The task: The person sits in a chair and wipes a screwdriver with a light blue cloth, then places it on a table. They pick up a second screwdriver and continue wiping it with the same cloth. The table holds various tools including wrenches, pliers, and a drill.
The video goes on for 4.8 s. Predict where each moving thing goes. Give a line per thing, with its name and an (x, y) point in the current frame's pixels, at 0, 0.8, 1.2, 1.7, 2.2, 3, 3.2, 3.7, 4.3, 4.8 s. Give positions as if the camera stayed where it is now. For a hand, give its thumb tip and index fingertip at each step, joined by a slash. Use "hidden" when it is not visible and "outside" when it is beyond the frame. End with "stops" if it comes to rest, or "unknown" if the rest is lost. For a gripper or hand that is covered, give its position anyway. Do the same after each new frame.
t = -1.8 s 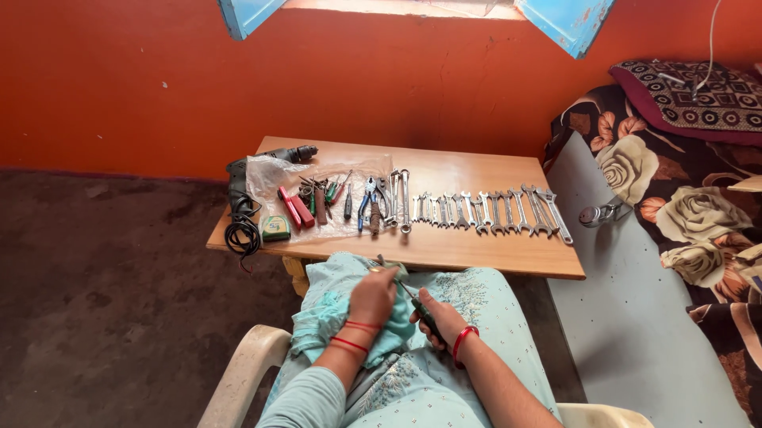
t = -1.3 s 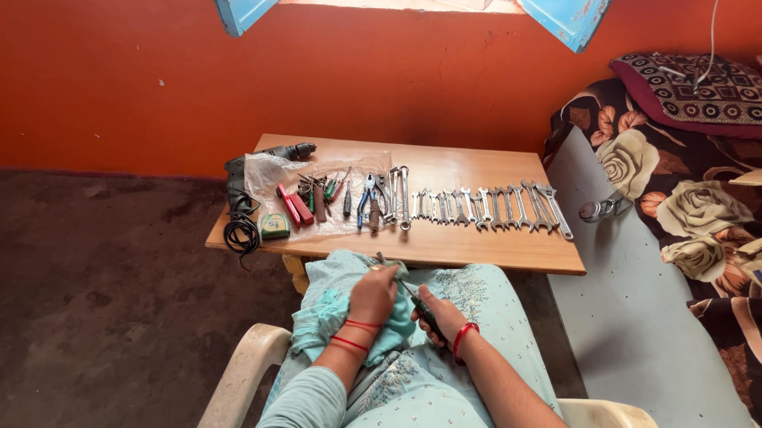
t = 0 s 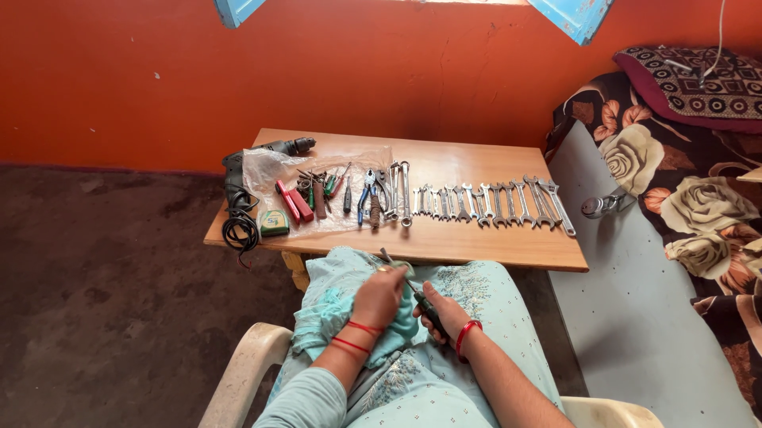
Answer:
left hand: (401, 280)/(406, 269) (397, 277)/(403, 264) (390, 275)/(392, 259) (391, 276)/(394, 261) (402, 284)/(405, 271) (394, 275)/(398, 262) (400, 281)/(404, 269) (394, 277)/(398, 265) (405, 288)/(408, 277) (408, 292)/(411, 282)

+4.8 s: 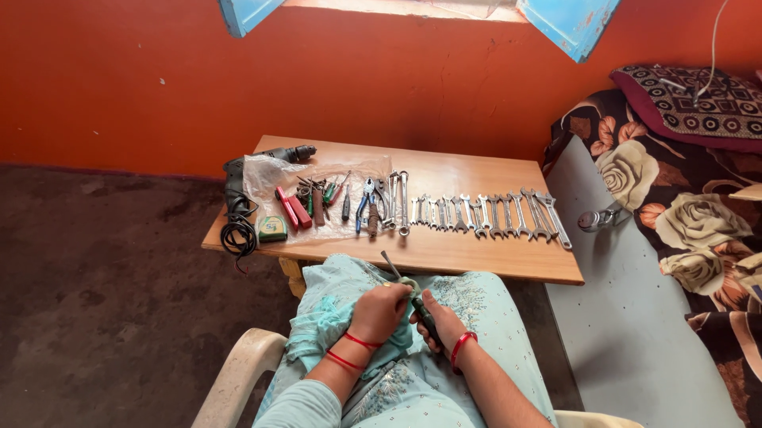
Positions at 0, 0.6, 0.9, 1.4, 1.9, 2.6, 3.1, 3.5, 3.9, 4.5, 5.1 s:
green-handled screwdriver: (416, 302) (414, 305) (408, 310) (410, 311) (409, 310) (412, 306) (408, 312) (413, 299) (417, 291) (426, 284) (417, 291)
left hand: (406, 300)/(409, 291) (403, 296)/(405, 287) (371, 272)/(370, 259) (373, 273)/(369, 259) (376, 275)/(375, 259) (397, 292)/(401, 278) (377, 281)/(377, 269) (377, 279)/(377, 265) (407, 296)/(418, 284) (416, 294)/(429, 282) (403, 291)/(414, 282)
right hand: (429, 288)/(416, 322) (425, 290)/(416, 325) (417, 298)/(412, 332) (416, 299)/(415, 333) (416, 298)/(413, 332) (419, 295)/(415, 327) (418, 305)/(409, 331) (414, 309)/(414, 314) (419, 308)/(425, 298) (432, 304)/(439, 296) (422, 307)/(428, 300)

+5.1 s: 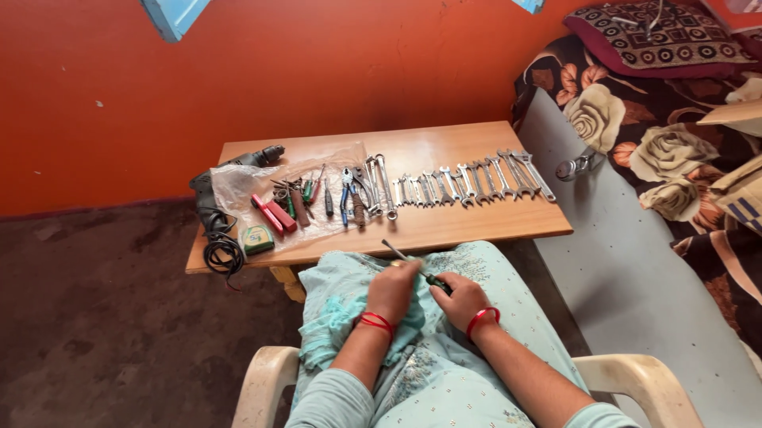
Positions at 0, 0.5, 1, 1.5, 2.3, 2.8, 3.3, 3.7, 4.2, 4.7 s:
left hand: (410, 276)/(419, 265) (418, 283)/(424, 269) (419, 284)/(423, 270) (410, 276)/(416, 263) (389, 264)/(392, 249) (387, 266)/(391, 250) (390, 270)/(396, 252) (399, 276)/(400, 259) (396, 274)/(396, 260) (395, 275)/(392, 256)

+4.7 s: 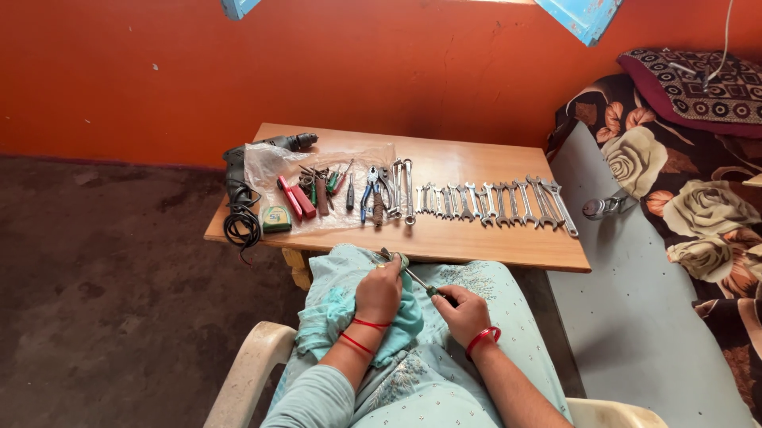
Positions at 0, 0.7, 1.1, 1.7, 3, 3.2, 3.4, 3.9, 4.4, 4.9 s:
light blue cloth: (352, 317) (367, 315) (371, 314) (370, 315) (353, 319) (358, 321) (354, 318) (353, 316) (370, 313) (354, 315)
left hand: (398, 274)/(398, 255) (383, 257)/(379, 249) (368, 246)/(372, 258) (368, 252)/(374, 253) (421, 283)/(418, 273) (395, 264)/(386, 256) (422, 283)/(421, 269) (399, 271)/(403, 257) (379, 257)/(380, 241) (394, 265)/(400, 252)

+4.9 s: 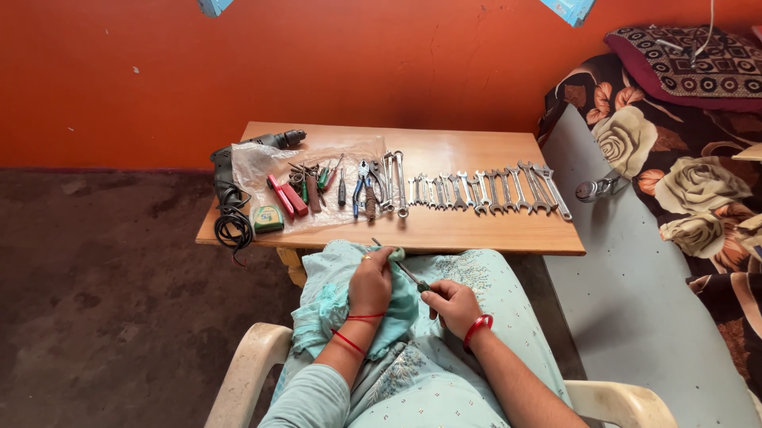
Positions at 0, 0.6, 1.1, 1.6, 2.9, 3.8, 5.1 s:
green-handled screwdriver: (419, 283) (414, 287) (419, 285) (415, 294) (406, 258) (510, 262) (497, 285)
light blue cloth: (350, 313) (361, 307) (349, 317) (373, 305) (347, 321) (364, 318) (376, 316)
left hand: (388, 261)/(393, 248) (356, 252)/(354, 241) (386, 264)/(392, 251) (367, 254)/(374, 253) (413, 276)/(416, 282) (421, 265)/(426, 266) (487, 283)/(492, 278)
right hand: (425, 295)/(424, 296) (419, 301)/(420, 298) (424, 296)/(423, 299) (416, 304)/(418, 302) (435, 283)/(435, 263) (528, 286)/(523, 282) (508, 300)/(501, 290)

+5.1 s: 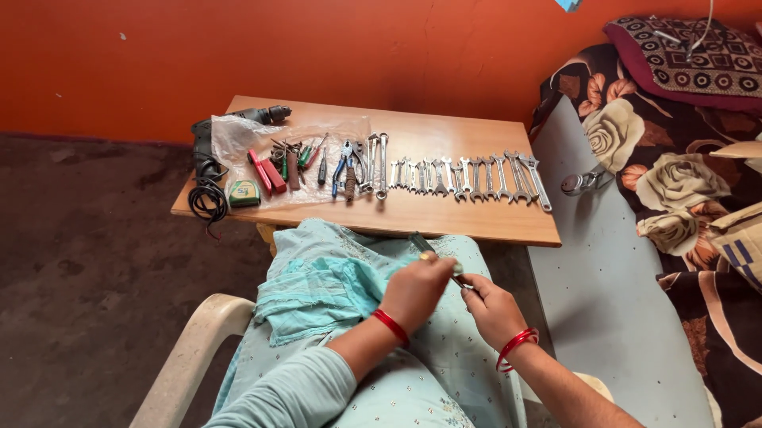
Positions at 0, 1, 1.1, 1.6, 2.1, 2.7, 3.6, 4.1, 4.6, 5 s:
left hand: (442, 271)/(448, 266) (433, 272)/(445, 262) (418, 252)/(424, 241) (418, 248)/(428, 231) (423, 255)/(432, 242) (407, 251)/(416, 240) (424, 265)/(435, 252) (430, 269)/(445, 253) stops
right hand: (463, 290)/(459, 279) (460, 292)/(453, 289) (459, 294)/(453, 290) (463, 288)/(454, 294) (461, 289)/(453, 293) (457, 294)/(453, 290) (461, 290)/(453, 291) (459, 292)/(453, 300) stops

